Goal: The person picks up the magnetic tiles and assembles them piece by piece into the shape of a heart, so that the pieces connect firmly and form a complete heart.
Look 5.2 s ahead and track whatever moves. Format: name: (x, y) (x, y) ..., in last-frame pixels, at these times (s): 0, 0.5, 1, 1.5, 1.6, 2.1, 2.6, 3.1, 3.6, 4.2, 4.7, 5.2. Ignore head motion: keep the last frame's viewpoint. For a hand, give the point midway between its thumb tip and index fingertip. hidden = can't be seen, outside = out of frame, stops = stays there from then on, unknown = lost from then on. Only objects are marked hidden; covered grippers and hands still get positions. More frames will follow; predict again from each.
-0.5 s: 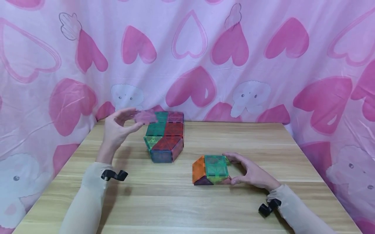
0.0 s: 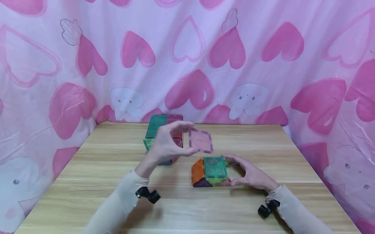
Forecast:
pink square magnetic tile: (200, 140) (232, 162) (229, 169) (227, 168) (226, 168) (228, 168) (230, 167) (232, 164) (232, 164) hidden hidden hidden
small orange and green tile assembly: (210, 172) (214, 173) (217, 170) (211, 170) (211, 170) (211, 169) (213, 166) (214, 166) (213, 166) (214, 157) (215, 148) (200, 139)
large green, red and purple tile assembly: (162, 133) (162, 133) (162, 133) (162, 133) (162, 133) (162, 133) (162, 133) (162, 133) (162, 133) (162, 133) (166, 138) (170, 142)
left hand: (196, 139) (233, 160) (233, 166) (210, 166) (208, 168) (204, 171) (206, 169) (208, 167) (153, 121) (147, 128) (150, 130) (153, 132)
right hand: (227, 170) (231, 163) (228, 169) (226, 168) (226, 168) (226, 171) (228, 166) (227, 166) (228, 166) (233, 155) (225, 157) (207, 143)

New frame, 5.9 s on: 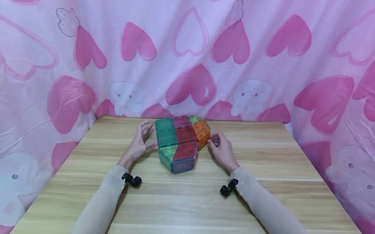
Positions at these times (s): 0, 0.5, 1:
small orange and green tile assembly: (200, 131) (193, 120) hidden
large green, red and purple tile assembly: (176, 142) (185, 143) hidden
left hand: (153, 133) (168, 144) unknown
right hand: (210, 139) (223, 135) unknown

